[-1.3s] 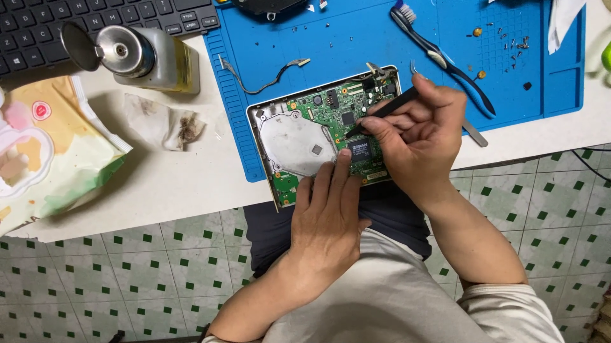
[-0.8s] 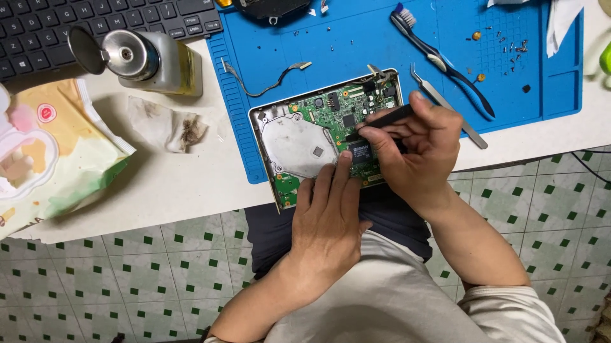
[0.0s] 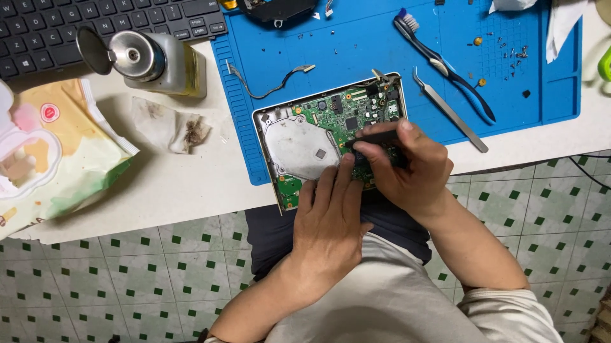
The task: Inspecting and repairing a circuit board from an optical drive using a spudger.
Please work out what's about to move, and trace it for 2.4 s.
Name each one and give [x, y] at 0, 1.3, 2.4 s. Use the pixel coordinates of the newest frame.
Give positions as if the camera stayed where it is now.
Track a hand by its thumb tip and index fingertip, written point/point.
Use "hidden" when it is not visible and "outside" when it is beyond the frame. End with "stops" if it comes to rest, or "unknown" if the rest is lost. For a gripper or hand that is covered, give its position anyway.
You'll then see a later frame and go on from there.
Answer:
black spudger: [380, 138] [382, 139] [436, 129]
left hand: [370, 226]/[357, 183] [371, 223]/[357, 186] [362, 193]/[347, 170]
right hand: [363, 145]/[402, 126] [366, 144]/[407, 129] [417, 136]/[472, 112]

